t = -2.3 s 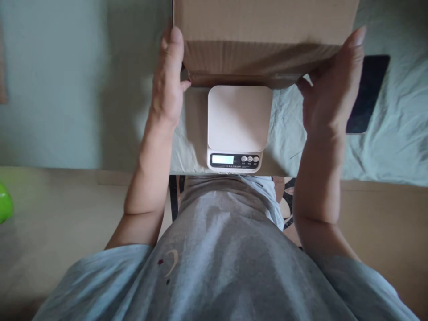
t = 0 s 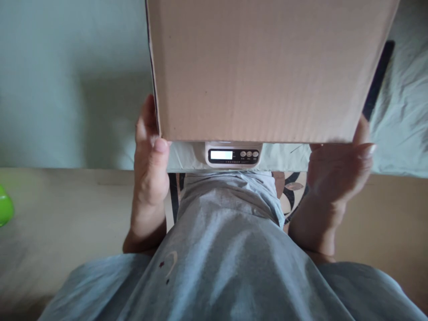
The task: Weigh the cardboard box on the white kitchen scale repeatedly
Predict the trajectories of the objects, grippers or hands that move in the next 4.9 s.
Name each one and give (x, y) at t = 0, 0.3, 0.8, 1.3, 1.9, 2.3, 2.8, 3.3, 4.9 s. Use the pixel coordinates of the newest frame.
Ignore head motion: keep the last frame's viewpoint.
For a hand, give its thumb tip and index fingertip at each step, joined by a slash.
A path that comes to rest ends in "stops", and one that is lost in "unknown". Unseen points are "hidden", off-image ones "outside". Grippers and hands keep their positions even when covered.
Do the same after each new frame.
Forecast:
brown cardboard box: (264, 67) (268, 67) (274, 79) (256, 47) (259, 46) (277, 54) (272, 80) (269, 85) outside
left hand: (160, 150)/(154, 98) (172, 145)/(177, 113) (149, 81)/(144, 25) (172, 59)/(165, 32) (155, 40)/(163, 28) (110, 61)/(118, 6) (158, 157)/(168, 123) (152, 153)/(163, 114) (166, 60)/(169, 34)
right hand: (376, 148)/(357, 101) (369, 149)/(338, 111) (405, 83)/(381, 67) (339, 60)/(322, 40) (365, 59)/(332, 38) outside (361, 188)/(340, 140) (369, 178)/(367, 125) unknown

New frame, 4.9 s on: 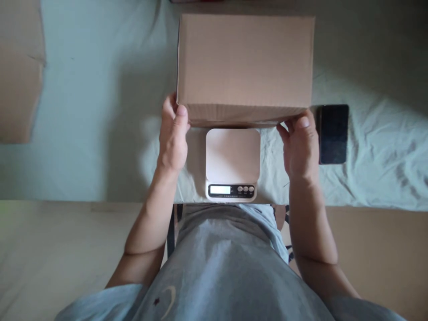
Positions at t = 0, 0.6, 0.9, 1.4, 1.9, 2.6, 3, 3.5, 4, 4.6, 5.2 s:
brown cardboard box: (245, 68) (248, 65) (271, 63) (251, 133) (248, 135) (249, 132) (269, 105) (259, 69) (244, 71) (250, 68) (258, 109)
left hand: (179, 112)/(181, 92) (169, 109)/(182, 97) (143, 134)/(155, 95) (161, 195)/(163, 159) (170, 190)/(169, 162) (162, 190)/(176, 164) (166, 176)/(174, 144) (175, 103)/(180, 87) (167, 111)/(178, 97) (154, 93)/(176, 87) (158, 175)/(170, 135)

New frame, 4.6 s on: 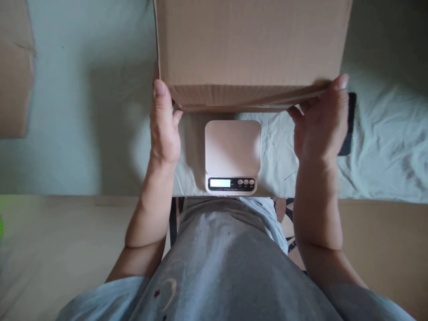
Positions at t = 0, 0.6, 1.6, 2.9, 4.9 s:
brown cardboard box: (251, 50) (260, 95) (255, 122) (246, 56) (253, 121)
left hand: (149, 80)/(172, 74) (154, 165)/(166, 123) (151, 179)/(161, 143) (178, 107)/(186, 98) (167, 172)/(177, 149)
right hand: (344, 74)/(309, 75) (363, 165)/(329, 132) (367, 176)/(331, 140) (310, 94)/(289, 88) unknown

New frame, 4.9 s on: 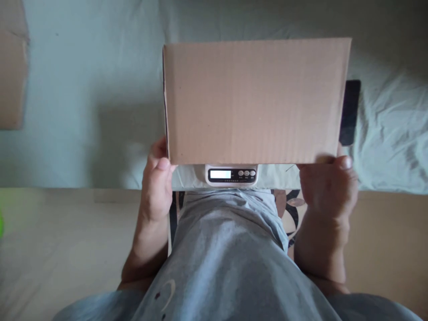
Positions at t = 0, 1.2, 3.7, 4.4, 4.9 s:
brown cardboard box: (255, 103) (272, 47) (247, 111) (266, 52) (250, 34)
left hand: (165, 157)/(175, 134) (152, 74)/(154, 44) (152, 168)/(160, 135) (149, 136)/(144, 82) (177, 77)/(167, 60)

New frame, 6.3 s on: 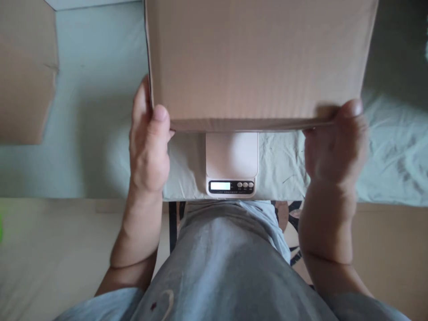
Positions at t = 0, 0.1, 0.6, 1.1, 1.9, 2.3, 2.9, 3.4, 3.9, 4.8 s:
brown cardboard box: (257, 61) (256, 66) (250, 119) (246, 127) (252, 83) (256, 59) (237, 71) (237, 70) (238, 102) (242, 127)
left hand: (166, 127)/(154, 70) (170, 138)/(159, 86) (178, 171)/(169, 133) (152, 170)/(161, 139) unknown

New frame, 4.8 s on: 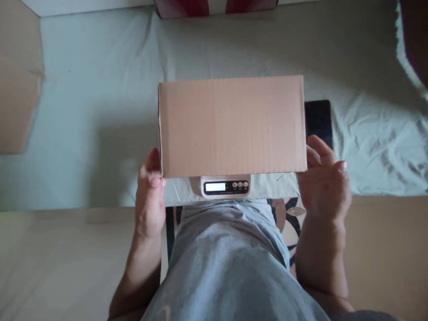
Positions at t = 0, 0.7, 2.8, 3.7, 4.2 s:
brown cardboard box: (233, 127) (240, 85) (234, 127) (234, 92) (230, 63)
left hand: (156, 177)/(159, 149) (154, 159)/(160, 128) unknown
right hand: (346, 160)/(315, 139) (335, 135)/(308, 114) (318, 160)/(287, 144) (331, 137)/(300, 128) (293, 90)/(275, 94)

